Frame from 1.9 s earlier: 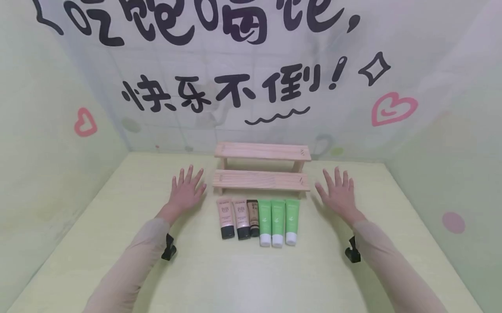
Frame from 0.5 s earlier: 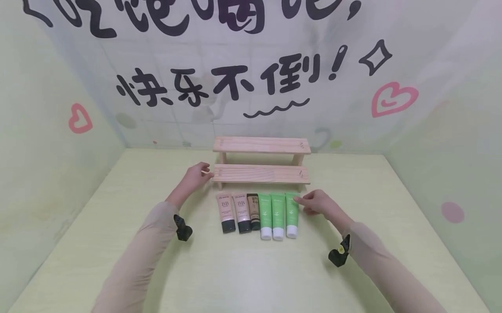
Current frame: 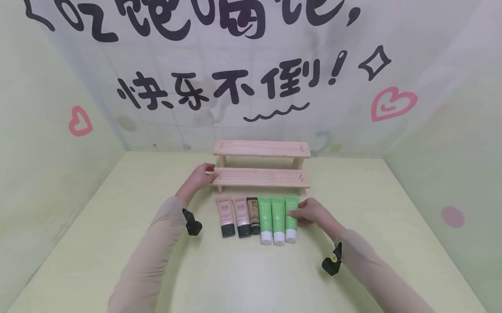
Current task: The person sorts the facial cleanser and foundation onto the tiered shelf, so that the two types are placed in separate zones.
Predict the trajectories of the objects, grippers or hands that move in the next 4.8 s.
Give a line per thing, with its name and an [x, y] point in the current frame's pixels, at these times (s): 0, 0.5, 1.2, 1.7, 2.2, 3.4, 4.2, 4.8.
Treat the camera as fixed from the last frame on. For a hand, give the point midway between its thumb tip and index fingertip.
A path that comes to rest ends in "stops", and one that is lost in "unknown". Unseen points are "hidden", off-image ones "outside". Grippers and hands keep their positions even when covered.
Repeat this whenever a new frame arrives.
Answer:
green facial cleanser tube: [291, 219] [291, 219] [294, 212] [288, 204] [280, 192] [254, 172] [239, 151] [232, 133]
right hand: [294, 214] [292, 217] [294, 207] [287, 198] [279, 189] [253, 167] [238, 147] [232, 128]

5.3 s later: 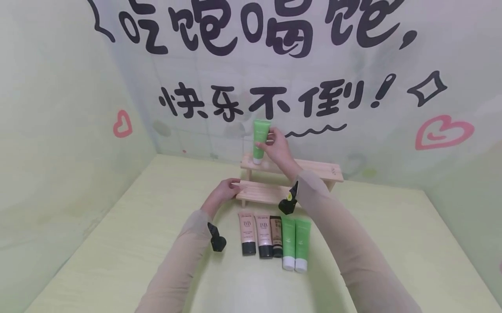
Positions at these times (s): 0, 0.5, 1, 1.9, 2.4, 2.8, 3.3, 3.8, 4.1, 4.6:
green facial cleanser tube: [302, 244] [302, 244] [302, 244] [302, 244] [302, 244] [302, 244] [302, 244] [303, 243] [305, 242] [309, 230]
right hand: [261, 137] [261, 140] [272, 145] [297, 176] [305, 195] [309, 211] [311, 227] [303, 237] [305, 235] [308, 221]

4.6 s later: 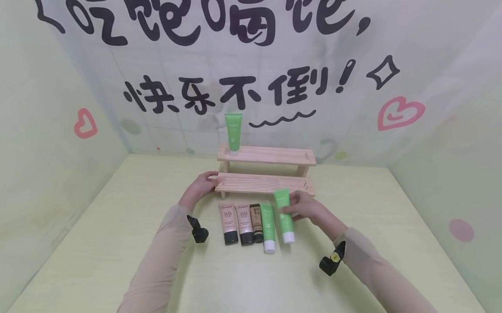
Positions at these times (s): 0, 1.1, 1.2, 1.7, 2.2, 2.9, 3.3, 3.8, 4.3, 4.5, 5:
green facial cleanser tube: [285, 215] [273, 166] [272, 162] [267, 141] [269, 135] stops
right hand: [284, 207] [276, 156] [275, 153] [270, 134] [273, 128] [275, 128] [281, 136] [281, 156] [277, 177] [276, 190] [273, 212]

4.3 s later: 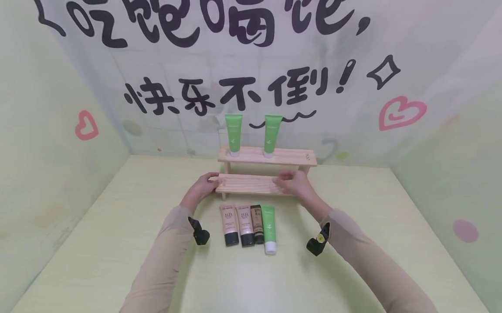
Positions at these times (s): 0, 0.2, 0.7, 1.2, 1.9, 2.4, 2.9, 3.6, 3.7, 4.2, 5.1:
green facial cleanser tube: [269, 230] [269, 230] [269, 230] [267, 229] [273, 229] [286, 207] [296, 187] [304, 159] [305, 156] [307, 137] [305, 138]
right hand: [277, 178] [276, 191] [274, 213] [267, 222] [274, 218] [285, 195] [297, 175] [308, 147] [309, 144] [312, 127] [311, 128]

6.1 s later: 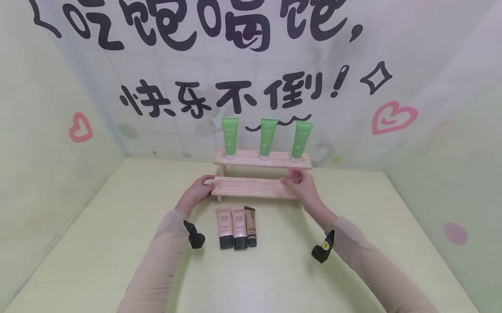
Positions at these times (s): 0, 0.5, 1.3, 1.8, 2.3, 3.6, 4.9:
small brown foundation tube: [250, 226] [250, 226] [251, 226] [249, 226] [251, 226] [237, 180] [231, 173]
right hand: [287, 176] [261, 208] [255, 214] [248, 222] [252, 219] [238, 172] [230, 168]

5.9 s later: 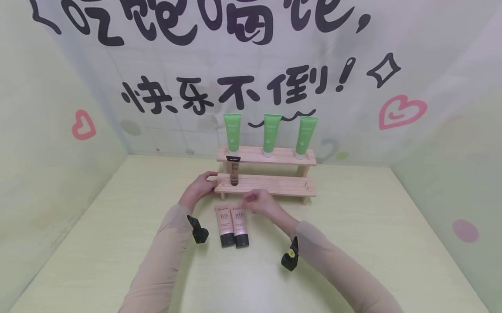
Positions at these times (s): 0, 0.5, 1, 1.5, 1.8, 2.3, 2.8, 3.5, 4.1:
pink BB cream tube: [239, 226] [240, 226] [242, 225] [251, 211] [260, 201] [267, 182] [270, 170] stops
right hand: [242, 202] [239, 216] [239, 218] [248, 204] [257, 191] [267, 173] [269, 164] [270, 167] [276, 173]

